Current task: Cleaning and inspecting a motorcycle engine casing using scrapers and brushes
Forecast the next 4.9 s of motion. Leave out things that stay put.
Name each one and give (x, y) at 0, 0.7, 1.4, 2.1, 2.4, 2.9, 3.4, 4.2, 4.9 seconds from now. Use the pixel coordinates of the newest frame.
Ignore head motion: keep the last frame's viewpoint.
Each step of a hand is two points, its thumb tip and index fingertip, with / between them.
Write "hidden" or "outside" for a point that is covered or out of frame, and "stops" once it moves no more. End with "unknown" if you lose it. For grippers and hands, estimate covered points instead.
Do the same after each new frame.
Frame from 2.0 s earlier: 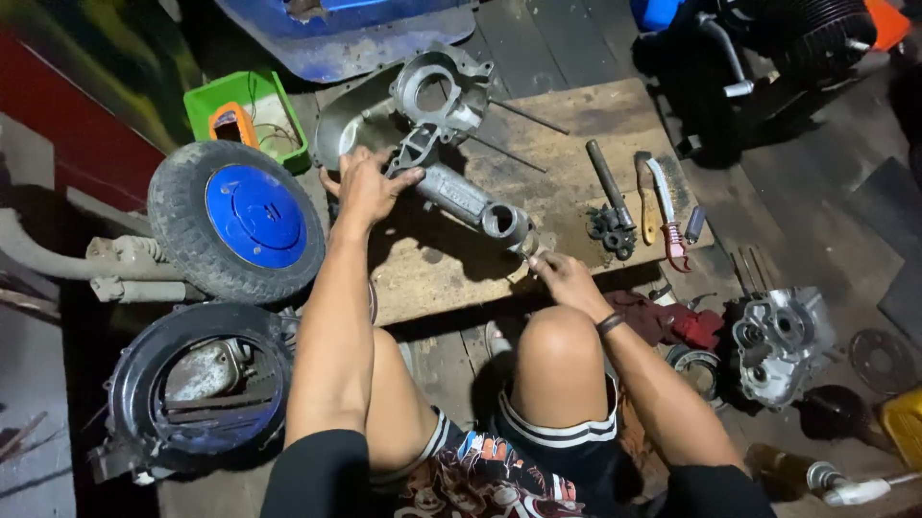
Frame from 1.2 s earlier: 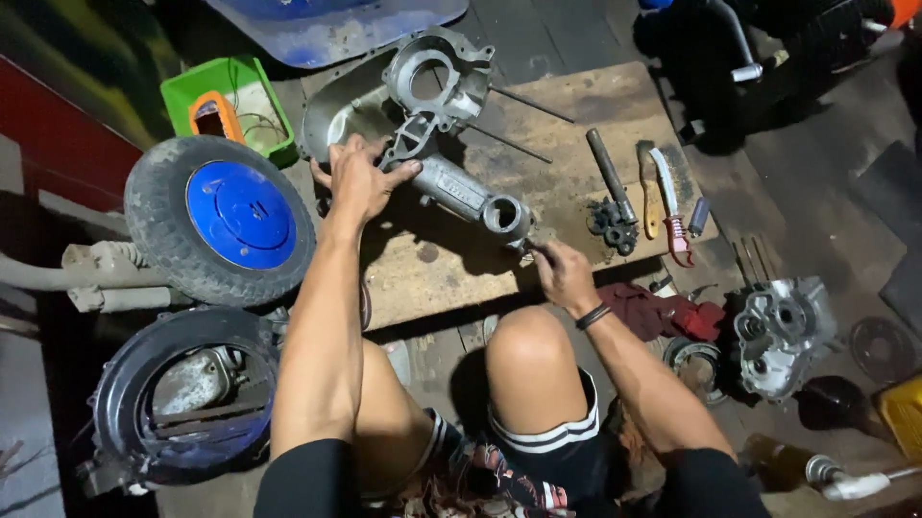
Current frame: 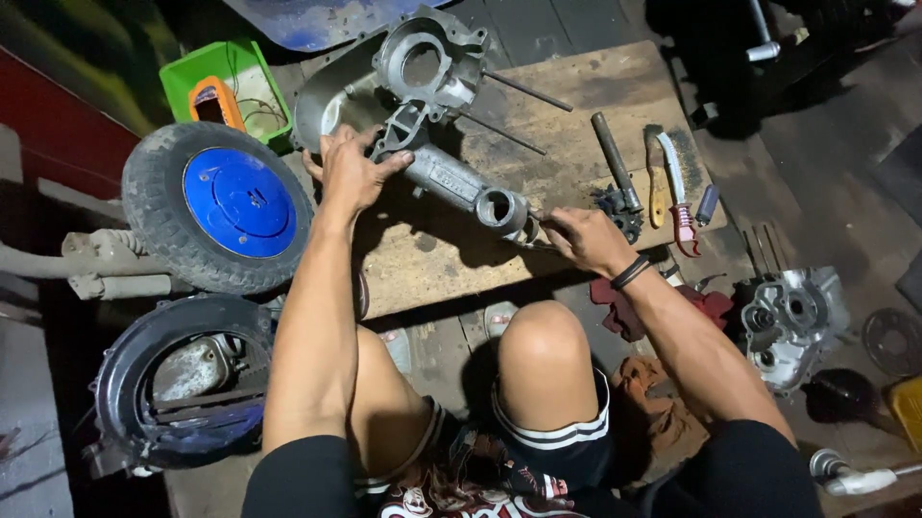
thin metal scraper tool: (540, 216) (546, 238) (538, 217) (534, 221) (537, 219) (543, 237) (536, 221) (542, 224) (546, 226)
right hand: (548, 229)/(555, 231) (549, 255)/(546, 247) (540, 219)/(555, 232) (537, 224)/(549, 245) (539, 227)/(548, 232) (535, 242)/(547, 248) (539, 231)/(544, 236) (543, 233)/(552, 242) (554, 233)/(569, 250)

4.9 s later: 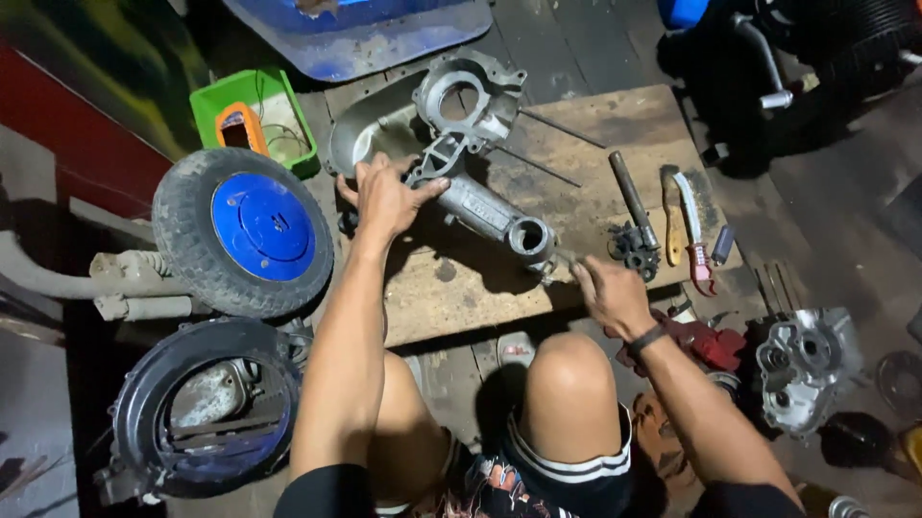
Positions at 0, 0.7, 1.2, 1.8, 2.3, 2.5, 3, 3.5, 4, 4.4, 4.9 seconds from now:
right hand: (576, 268)/(590, 285) (571, 271)/(579, 284) (556, 265)/(565, 277) (580, 265)/(581, 265) (562, 269)/(573, 286) (571, 271)/(584, 285) (568, 272)/(583, 284) (580, 260)/(595, 277) (565, 263)/(581, 270) stops

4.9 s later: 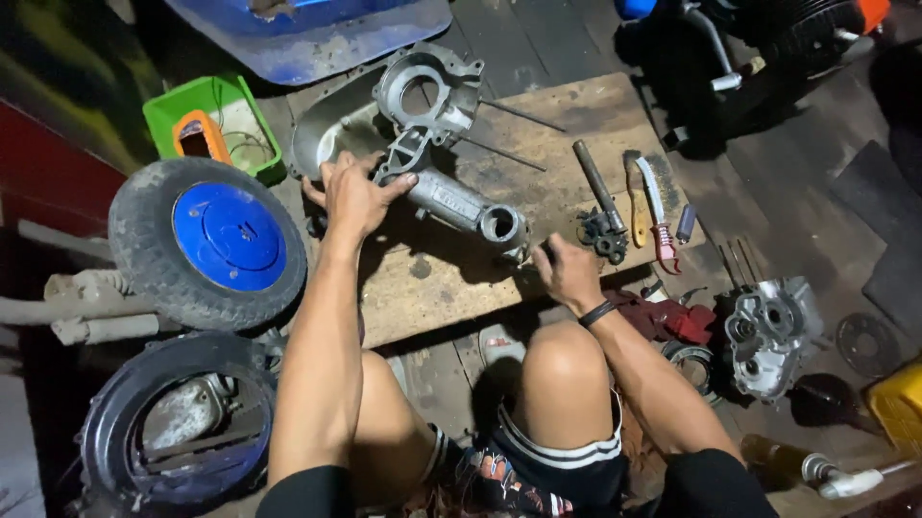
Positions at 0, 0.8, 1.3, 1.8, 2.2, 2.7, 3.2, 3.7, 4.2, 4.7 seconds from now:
right hand: (534, 252)/(551, 258) (528, 257)/(539, 258) (530, 253)/(545, 260) (532, 253)/(544, 258) (554, 254)/(566, 260) (552, 256)/(565, 263) (527, 251)/(542, 261) (538, 257)/(547, 267) (542, 252)/(553, 262) (550, 262)/(563, 268)

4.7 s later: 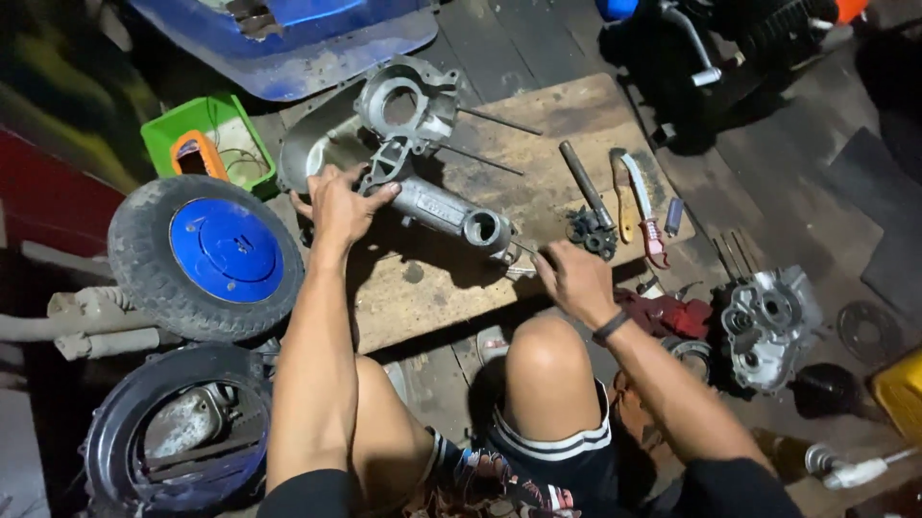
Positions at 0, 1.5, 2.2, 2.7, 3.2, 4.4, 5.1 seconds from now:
right hand: (536, 260)/(550, 266) (514, 265)/(518, 257) (509, 261)/(515, 263) (529, 262)/(540, 251) (551, 259)/(566, 275) (522, 251)/(537, 264) (519, 250)/(533, 267)

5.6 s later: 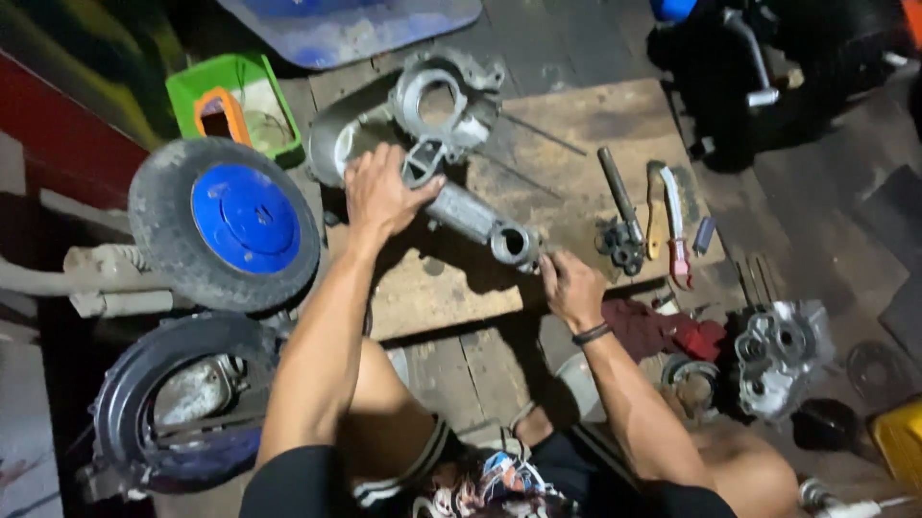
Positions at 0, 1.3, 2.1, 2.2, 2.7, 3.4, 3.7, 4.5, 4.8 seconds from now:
thin metal scraper tool: (543, 256) (545, 256) (547, 247) (549, 252) (540, 255) (559, 258) (563, 256) (550, 255) (557, 252)
right hand: (542, 258)/(551, 271) (548, 255)/(553, 266) (550, 254)/(565, 268) (552, 259)/(567, 272) (538, 257)/(554, 273) (573, 269)/(585, 273) (572, 260)/(583, 263) (554, 257)/(564, 269) (561, 257)/(574, 269)

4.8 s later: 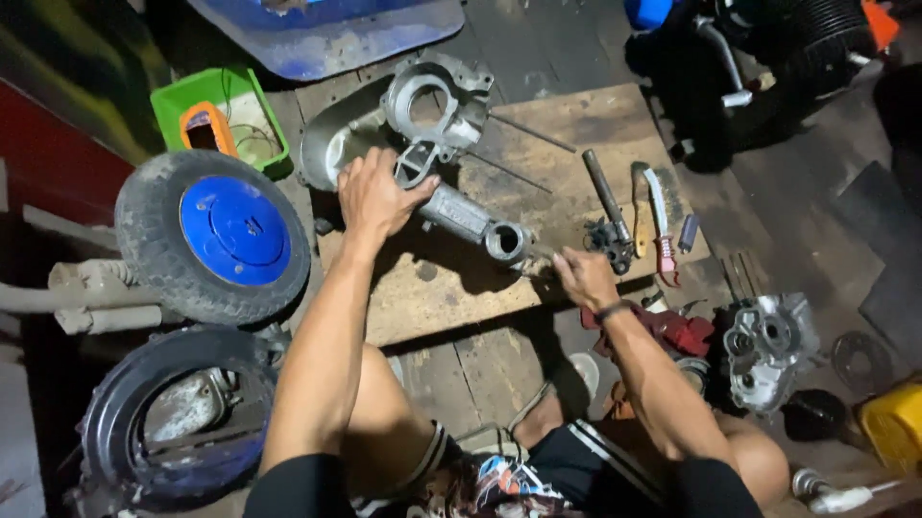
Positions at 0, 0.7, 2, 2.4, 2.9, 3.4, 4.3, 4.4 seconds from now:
right hand: (553, 257)/(566, 269) (555, 250)/(573, 263) (560, 259)/(574, 265) (552, 255)/(569, 262) (532, 263)/(544, 269) (556, 282)/(555, 269) (532, 266)/(539, 269) (533, 266)/(546, 274)

